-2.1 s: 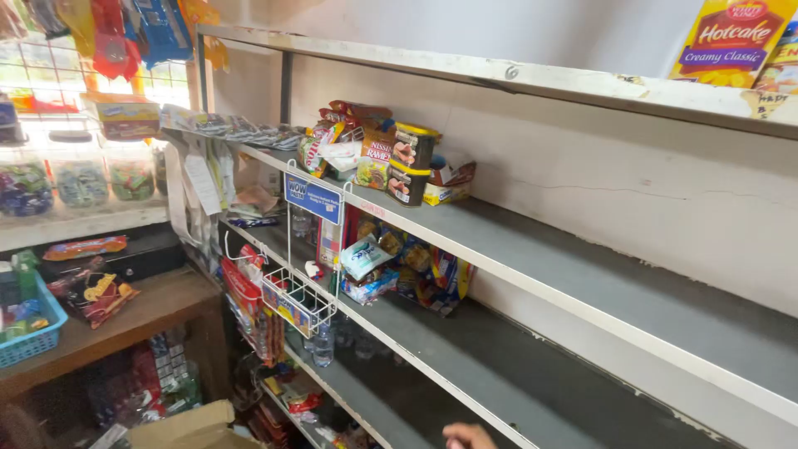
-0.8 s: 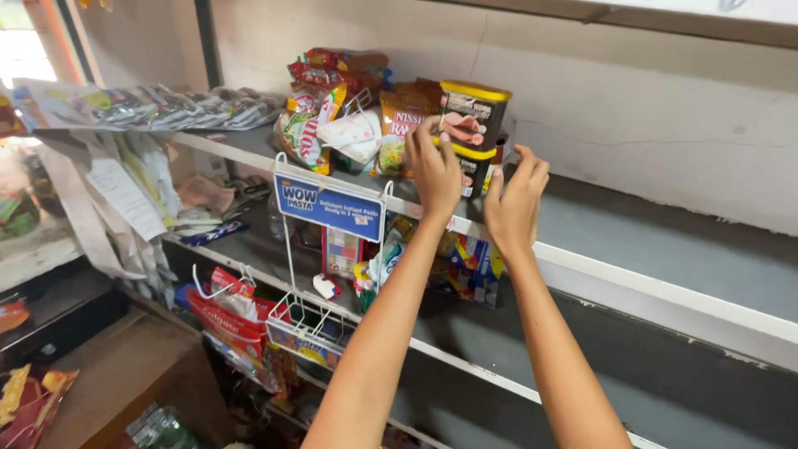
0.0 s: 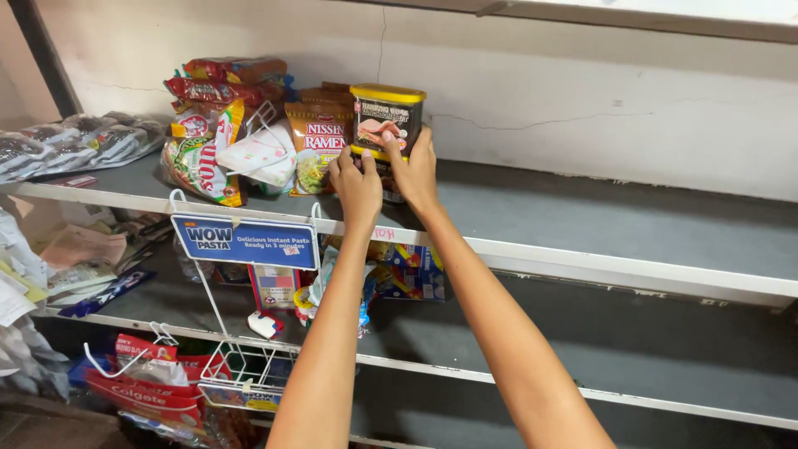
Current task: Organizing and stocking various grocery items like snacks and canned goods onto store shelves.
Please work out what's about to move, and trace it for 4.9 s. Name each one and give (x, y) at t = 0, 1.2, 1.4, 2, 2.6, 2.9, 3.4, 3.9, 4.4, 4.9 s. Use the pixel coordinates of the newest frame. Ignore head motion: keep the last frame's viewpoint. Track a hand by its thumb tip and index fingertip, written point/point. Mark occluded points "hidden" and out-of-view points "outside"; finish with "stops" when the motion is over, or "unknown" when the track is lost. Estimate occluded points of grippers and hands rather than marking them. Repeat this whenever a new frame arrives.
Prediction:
black luncheon meat can with yellow lid: (385, 121) (395, 127) (403, 126) (399, 135) (455, 158) (549, 238) (515, 354) (493, 335) (471, 339) (456, 334)
black luncheon meat can with yellow lid: (387, 175) (393, 188) (394, 186) (391, 189) (398, 184) (397, 181) (399, 282) (400, 321) stops
left hand: (365, 151)/(346, 143) (372, 141)/(365, 147) (367, 144)/(367, 150) (410, 167)/(396, 161) (410, 175)/(381, 150) (404, 175)/(389, 165) (420, 302)/(381, 249) (408, 326)/(387, 296) (409, 335)/(395, 300) (430, 343)/(420, 307)
right hand: (388, 131)/(411, 126) (409, 132)/(418, 134) (415, 130)/(419, 135) (420, 131)/(420, 134) (485, 157)/(476, 159) (584, 279)/(547, 280) (538, 363)/(509, 352) (492, 344)/(490, 326) (467, 349)/(461, 325) (454, 353)/(446, 330)

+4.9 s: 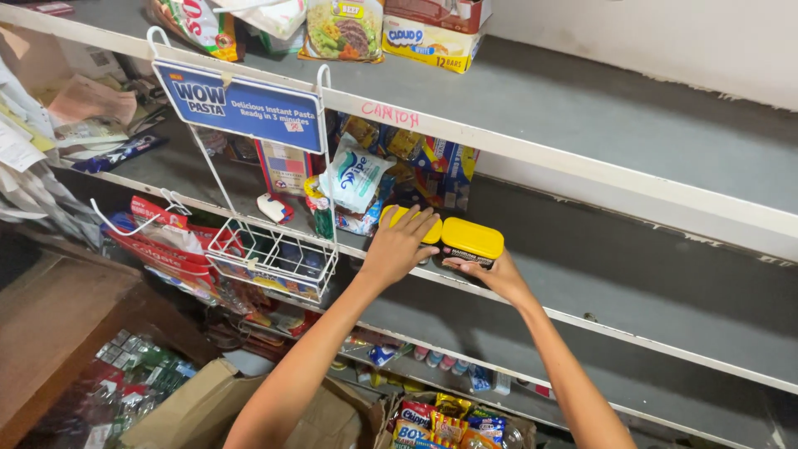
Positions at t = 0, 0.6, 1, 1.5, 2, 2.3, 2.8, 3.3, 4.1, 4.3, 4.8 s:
orange Nissin Ramen packet: (343, 27) (343, 27) outside outside outside outside outside outside outside outside outside
Cloud 9 snack bar box: (433, 34) (433, 34) (433, 34) (433, 34) (433, 34) (433, 34) (433, 34) (433, 34) (433, 34) (433, 34) (421, 4)
white patterned packet: (268, 12) (268, 12) (268, 12) (268, 12) (268, 12) (268, 12) (268, 12) outside outside outside outside
left hand: (437, 252)/(432, 213) (413, 190)/(413, 148) (314, 6)/outside (303, 3)/outside outside outside outside (318, 27)/outside (278, 17)/outside (276, 25)/outside (306, 38)/outside
right hand: (461, 266)/(457, 241) (444, 182)/(445, 144) (350, 37)/(373, 9) (343, 30)/(365, 26) outside outside (404, 12)/outside (377, 16)/(390, 7) (339, 43)/(362, 35) (331, 39)/(357, 28) (429, 14)/outside

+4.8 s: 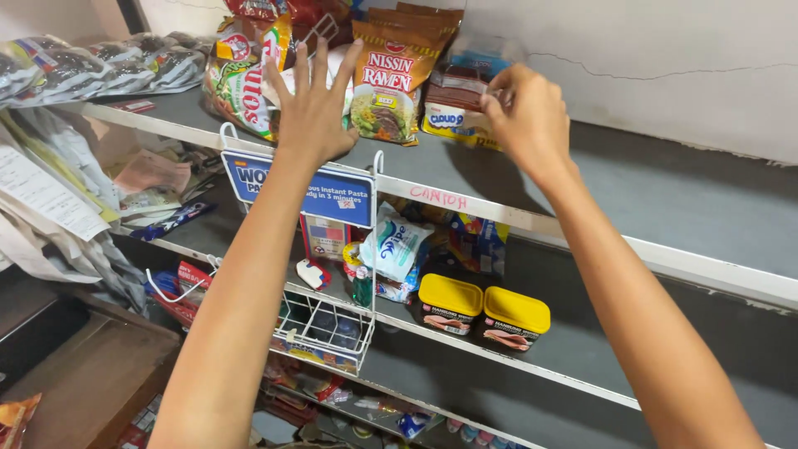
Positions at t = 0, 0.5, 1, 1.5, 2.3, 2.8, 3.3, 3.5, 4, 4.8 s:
orange Nissin Ramen packet: (388, 85) (388, 85) (388, 85) (388, 85) (376, 84) (359, 94) (331, 87) (314, 88) (278, 81) (261, 72)
bunch of brown ramen packets: (418, 22) (418, 22) (418, 22) (408, 23) (392, 24) (385, 30) (363, 25) (355, 28) (337, 27) (322, 14)
Cloud 9 snack bar box: (464, 100) (479, 105) (471, 101) (452, 95) (440, 100) (440, 101) (419, 96) (408, 97) (388, 92) (368, 82)
white patterned packet: (312, 81) (311, 95) (311, 95) (311, 95) (265, 96) (270, 98) (243, 88) (237, 87) (209, 87) (192, 72)
green, white and orange snack bag: (243, 85) (243, 85) (243, 85) (243, 85) (214, 76) (218, 89) (199, 85) (196, 83) (175, 74) (153, 62)
stack of red noodle packets: (276, 3) (276, 3) (276, 3) hidden hidden outside outside outside outside hidden
left hand: (355, 133)/(353, 41) (461, 141)/(464, 107) (471, 162)/(472, 108) (460, 151)/(456, 101) (352, 105)/(336, 13) (378, 131)/(317, 41) (357, 128)/(296, 45) (342, 127)/(282, 47) (317, 121)/(260, 46) (293, 115)/(243, 36)
right hand: (473, 112)/(486, 96) (502, 130)/(509, 108) (479, 133)/(492, 111) (457, 126)/(456, 111) (448, 128)/(442, 116) (444, 133)/(438, 116) (426, 132)/(427, 116) (413, 130)/(411, 115) (392, 125)/(392, 113) (370, 115)/(372, 103)

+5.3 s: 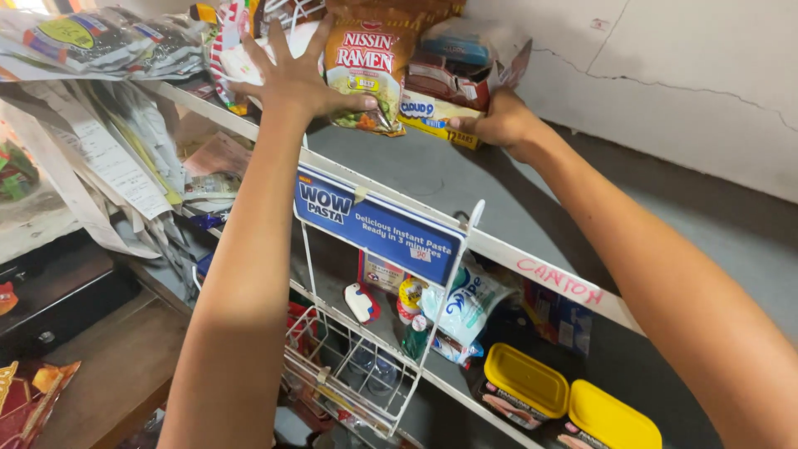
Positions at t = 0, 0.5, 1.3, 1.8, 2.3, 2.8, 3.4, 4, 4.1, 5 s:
orange Nissin Ramen packet: (367, 70) (352, 114) (204, 185) (204, 185) (204, 185) (204, 185) (204, 185) hidden hidden hidden
Cloud 9 snack bar box: (455, 87) (443, 102) (379, 147) (379, 147) (379, 147) (379, 147) (379, 147) hidden hidden hidden
white patterned packet: (268, 56) (250, 80) hidden hidden hidden hidden hidden hidden hidden hidden
white wire rack with blue WOW Pasta sign: (364, 293) (364, 293) (292, 307) (266, 302) (296, 282) (295, 269) (271, 309) outside (307, 448) (329, 386)
left hand: (373, 120)/(332, 21) (368, 127)/(340, 57) (282, 132)/(268, 132) unknown
right hand: (455, 127)/(460, 108) (476, 152)/(506, 129) (396, 243)/(400, 196) (385, 205)/(394, 171) (388, 208)/(398, 164) (388, 162)/(392, 154) (399, 171)/(383, 156) (405, 404)/(388, 398) (402, 413)/(389, 406) (382, 333)/(385, 309)

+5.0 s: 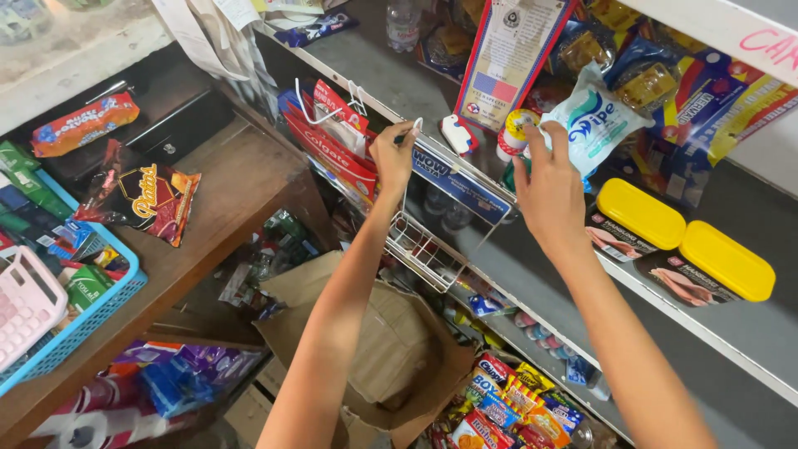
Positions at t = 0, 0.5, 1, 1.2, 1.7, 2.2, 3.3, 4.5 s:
white wire rack with blue WOW Pasta sign: (443, 215) (439, 209) (449, 206) (447, 204) (450, 215) (461, 222) stops
small green bottle: (512, 176) (508, 174) (424, 63) (417, 63) (435, 60) stops
red and blue flag box: (511, 62) (511, 62) (511, 62) (511, 62) (511, 62) (511, 62) (487, 46) (485, 44)
pale blue wipes pack: (594, 122) (594, 122) (594, 122) (594, 122) (594, 122) (570, 113) (567, 123) (562, 112)
left hand: (417, 129)/(413, 121) (415, 126)/(411, 119) (431, 129)/(412, 118) (430, 131)/(411, 119) (427, 137)/(410, 126) (500, 97)/(452, 49) (492, 72)/outside (522, 158)/(523, 98)
right hand: (526, 158)/(535, 133) (531, 172)/(518, 154) (438, 44)/(425, 34) (428, 39)/(421, 32) (432, 110)/(433, 77) (577, 135)/(608, 80) (552, 158)/(584, 102) (551, 146)/(588, 98)

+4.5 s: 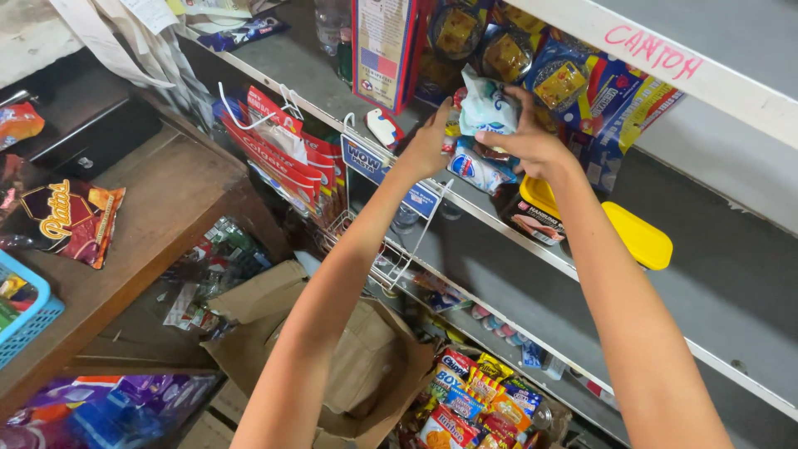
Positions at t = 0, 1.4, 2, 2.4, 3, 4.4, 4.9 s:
pale blue wipes pack: (487, 107) (455, 108) (445, 98) (491, 41) (461, 70) stops
small jar with yellow lid: (450, 131) (420, 109) (410, 111) (429, 117) stops
bundle of blue sachets: (481, 168) (458, 164) (450, 160) (463, 166) (463, 166) (492, 148) (489, 154)
brown coffee sachet: hidden hidden (450, 147) (469, 137) (469, 137) (492, 118) (474, 110)
left hand: (454, 154)/(449, 95) (442, 146)/(442, 101) (412, 142)/(413, 104) (377, 229)/(372, 199) (315, 342)/(313, 326) (475, 127)/(477, 91) (474, 139)/(470, 99)
right hand: (477, 140)/(509, 93) (450, 146)/(474, 93) (442, 125)/(471, 80) (479, 47)/(513, 21) (460, 82)/(496, 42) (521, 144)/(516, 128) (490, 118)/(490, 107)

